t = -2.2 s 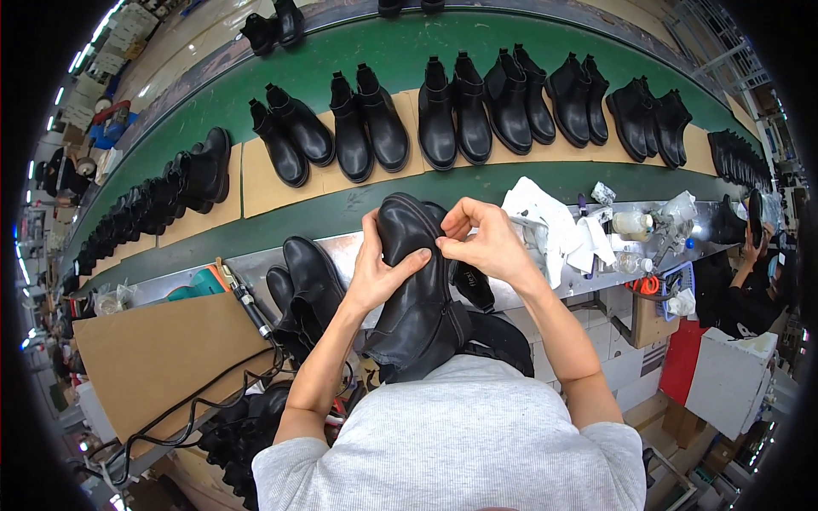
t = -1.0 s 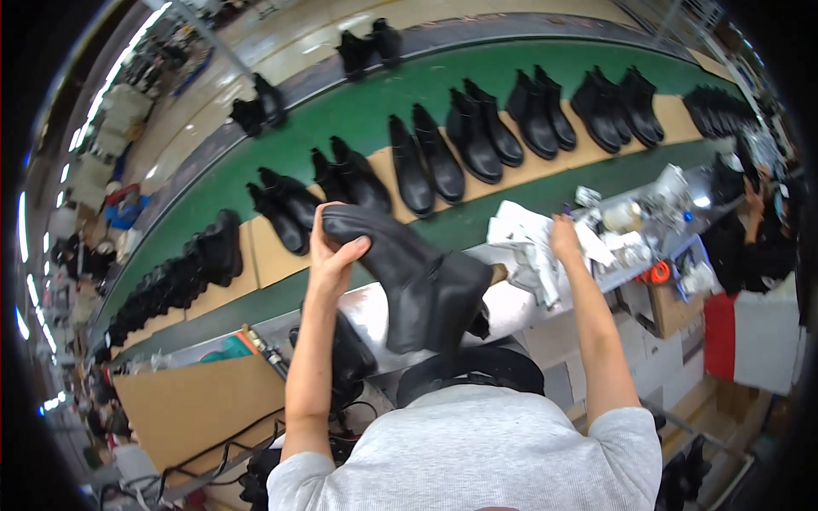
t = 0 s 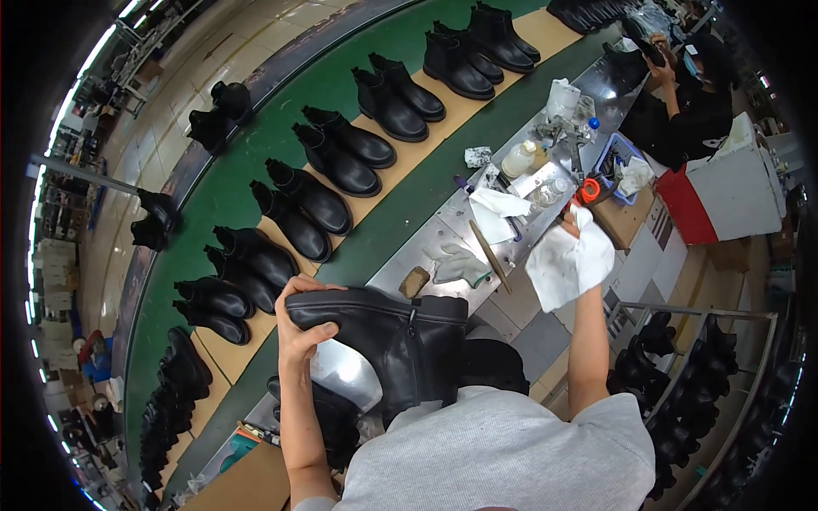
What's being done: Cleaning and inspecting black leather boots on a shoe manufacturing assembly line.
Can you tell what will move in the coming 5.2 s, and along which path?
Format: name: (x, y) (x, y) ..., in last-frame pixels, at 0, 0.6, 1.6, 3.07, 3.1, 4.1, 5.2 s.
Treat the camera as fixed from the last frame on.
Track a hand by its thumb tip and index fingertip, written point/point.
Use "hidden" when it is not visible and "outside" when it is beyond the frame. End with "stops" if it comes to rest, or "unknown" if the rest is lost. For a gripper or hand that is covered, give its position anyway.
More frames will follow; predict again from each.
black leather ankle boot: (386, 339) (379, 346) (402, 341) (416, 340) (416, 340) (410, 339) (409, 337)
stained white cloth: (569, 262) (535, 244) (447, 325) (466, 321) (466, 321) (445, 317) (454, 332)
left hand: (338, 331)/(323, 293) (329, 317)/(316, 279) (393, 314)/(356, 279) (410, 312)/(373, 275) (410, 312)/(373, 275) (406, 308)/(374, 277) (400, 307)/(370, 278)
right hand: (580, 213)/(571, 206) (549, 229)/(544, 207) (414, 298)/(405, 285) (430, 296)/(426, 291) (430, 295)/(425, 290) (412, 284)/(409, 272) (416, 296)/(420, 291)

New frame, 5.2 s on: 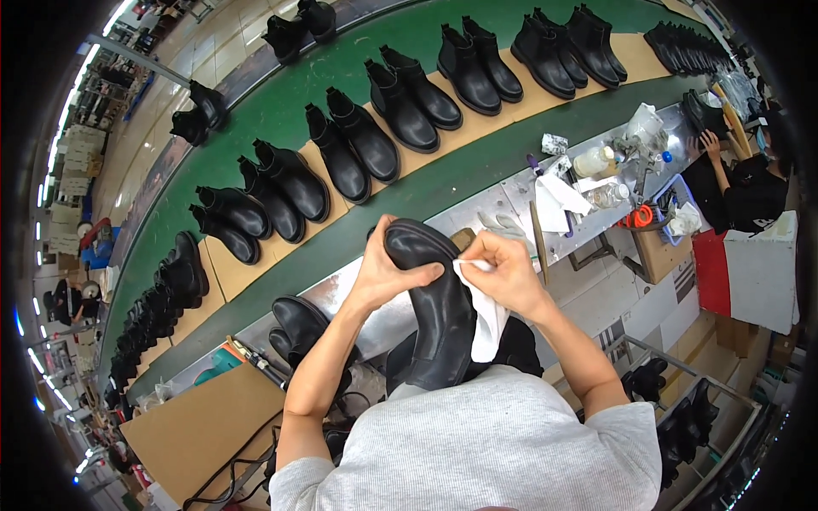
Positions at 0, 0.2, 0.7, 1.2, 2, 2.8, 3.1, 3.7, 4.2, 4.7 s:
black leather ankle boot: (437, 304) (436, 306) (436, 305) (381, 316) (391, 319) (339, 324) (341, 319) (358, 328) (373, 326) (372, 321)
stained white cloth: (484, 313) (484, 314) (481, 305) (504, 298) (499, 266) (468, 231) (491, 221) stops
left hand: (439, 270)/(414, 230) (441, 272)/(415, 232) (439, 270)/(410, 230) (356, 265)/(368, 216) (379, 273)/(358, 228) (278, 298)/(311, 245) (294, 287)/(311, 247) (312, 292)/(322, 267) (338, 279)/(330, 261) (345, 284)/(337, 254)
right hand: (459, 263)/(464, 260) (459, 265)/(464, 261) (456, 259)/(462, 256) (494, 254)/(485, 254) (499, 230)/(489, 230) (490, 218)/(483, 207) (449, 263)/(445, 254) (603, 173)/(599, 165) (602, 169)/(599, 161) (400, 294)/(356, 274)

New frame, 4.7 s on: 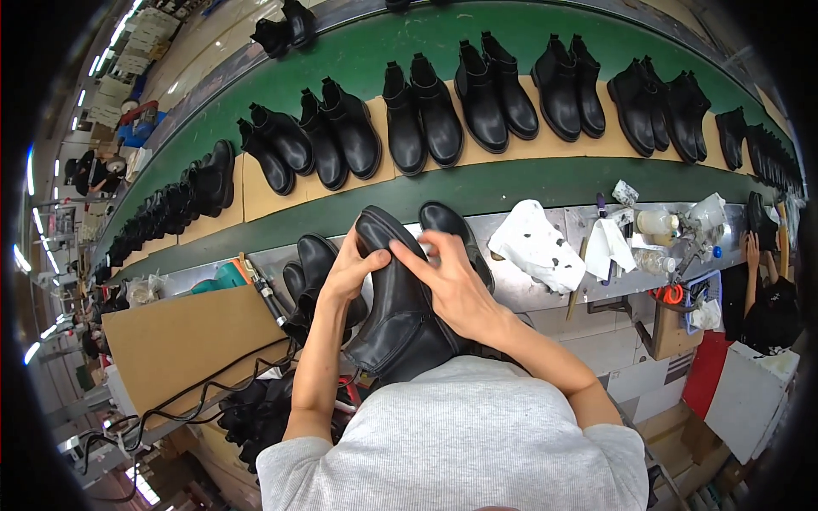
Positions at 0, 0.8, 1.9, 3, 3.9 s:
black leather ankle boot: (399, 300) (402, 272) (408, 245) (382, 268) (388, 280)
black leather ankle boot: (458, 240) (464, 254) (448, 235) (482, 252) (485, 259)
left hand: (388, 256)/(386, 221) (391, 239)/(363, 231) (384, 226)/(382, 225) (367, 221)/(374, 212) (372, 220)/(353, 219)
right hand: (438, 285)/(405, 252) (476, 240)/(482, 242) (461, 216)/(452, 232) (468, 229)/(453, 219) (475, 240)/(451, 225)

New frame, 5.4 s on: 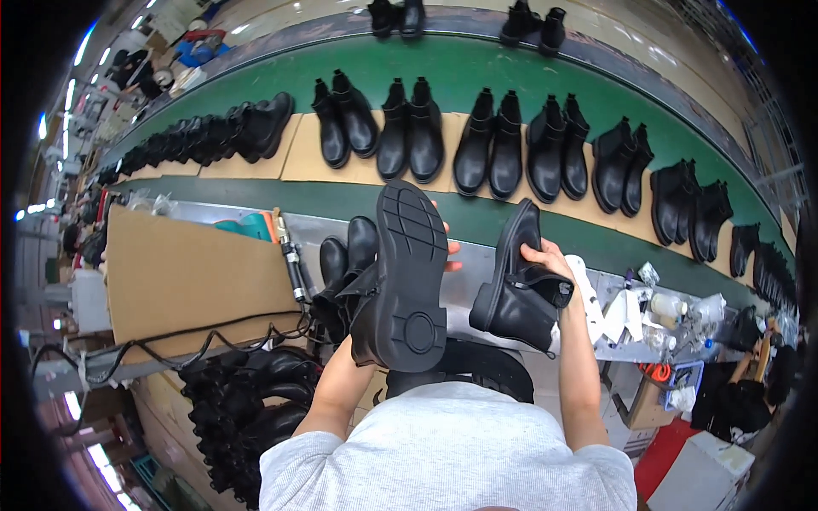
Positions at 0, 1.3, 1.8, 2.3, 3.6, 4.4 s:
black leather ankle boot: (404, 278) (197, 342) (209, 268) (199, 283) (456, 375) (441, 341)
black leather ankle boot: (521, 281) (504, 277) stops
thin wooden stick: hidden hidden hidden hidden (594, 339) (474, 312)
left hand: (413, 231)/(430, 207) (167, 326)/(170, 316) (174, 256)/(182, 253) (187, 258)/(192, 249) (459, 353)/(439, 306) (456, 308)/(449, 277)
right hand: (521, 249)/(513, 240) (312, 374)/(307, 355) (347, 372)/(352, 353) (379, 381)/(385, 363) (590, 359)/(588, 344) (487, 324)/(476, 306)

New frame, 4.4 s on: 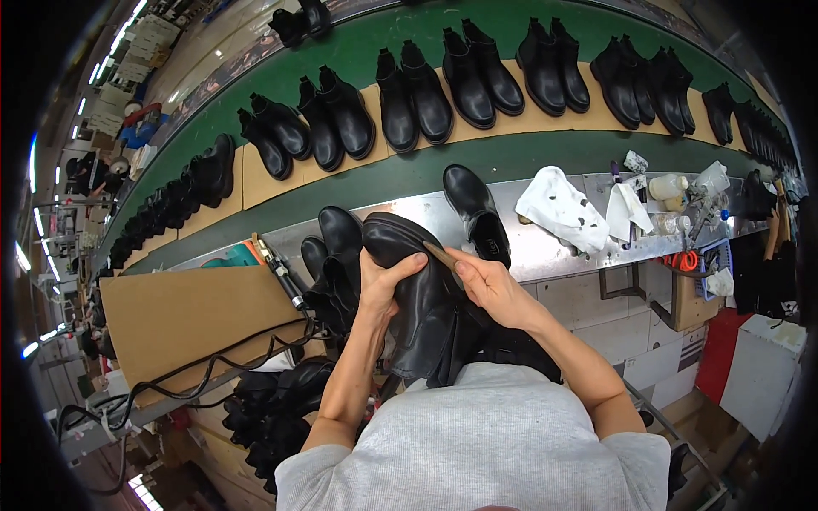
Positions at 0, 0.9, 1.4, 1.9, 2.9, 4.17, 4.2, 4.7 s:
black leather ankle boot: (422, 300) (412, 292) (411, 287) (411, 288) (413, 277) (414, 207) (414, 207) (371, 216)
black leather ankle boot: (477, 215) (477, 215) (477, 215) (477, 215) (477, 215) (456, 219) (454, 220) (405, 185)
thin wooden stick: (445, 258) (438, 256) (425, 235) (439, 254) hidden (605, 207) stops
left hand: (423, 259)/(408, 233) (412, 250)/(402, 228) (413, 249)/(405, 223) (412, 248)/(404, 229) (393, 229)/(395, 215) (424, 221)/(415, 228) (430, 235)/(420, 236) (365, 185)/(365, 173)
right hand: (460, 265)/(448, 252) (446, 266)/(441, 249) (440, 244)/(444, 242) (447, 263)/(444, 254) (589, 204)/(601, 182) (471, 246)/(471, 220) (469, 246)/(470, 221) (516, 237)/(511, 215)

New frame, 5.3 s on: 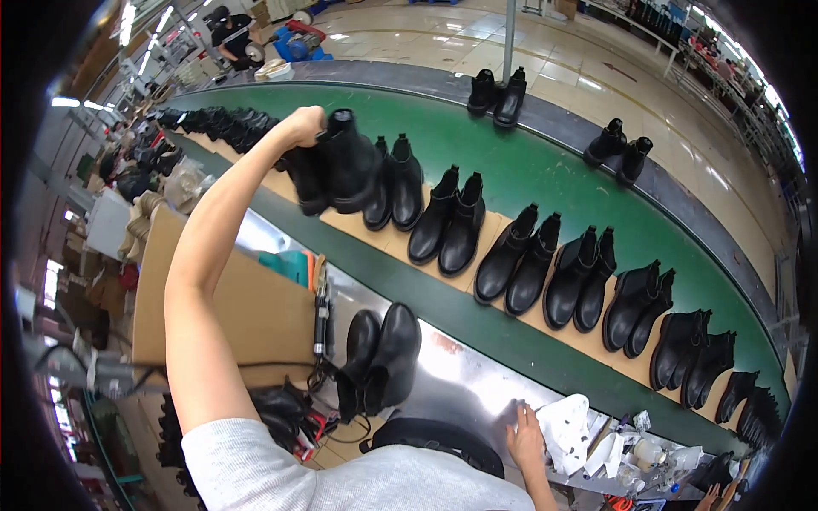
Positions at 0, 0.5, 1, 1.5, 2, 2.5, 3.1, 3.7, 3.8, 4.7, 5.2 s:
black leather ankle boot: (307, 172) (346, 141) (484, 354) (488, 364) (443, 387) (459, 378) (468, 378) (468, 368) (468, 369) (474, 368) (477, 371)
black leather ankle boot: (348, 164) (389, 141) (516, 385) (521, 378) stops
stained white cloth: (565, 431) (565, 431) (574, 421) (577, 471) (603, 470) (621, 480) (495, 434) (489, 422) (492, 426) (489, 422) (496, 430)
left hand: (311, 140)/(322, 128) (335, 119)/(344, 106) (479, 385)/(481, 375) (453, 405)/(457, 397) (463, 343)/(462, 344) (475, 344)/(471, 345) (495, 342)/(490, 351) (501, 333)/(494, 342) (500, 334)/(492, 342) (505, 336)/(499, 344) (512, 342)/(505, 350)
right hand: (508, 431)/(521, 411) (534, 423)/(546, 416) (557, 440)/(565, 433) (587, 493)/(594, 487) (626, 482)/(633, 474) (642, 470)/(643, 464) (487, 411)/(491, 396) (482, 395)/(489, 388) (480, 395)/(488, 390) (481, 396)/(491, 388) (483, 405)/(494, 393)

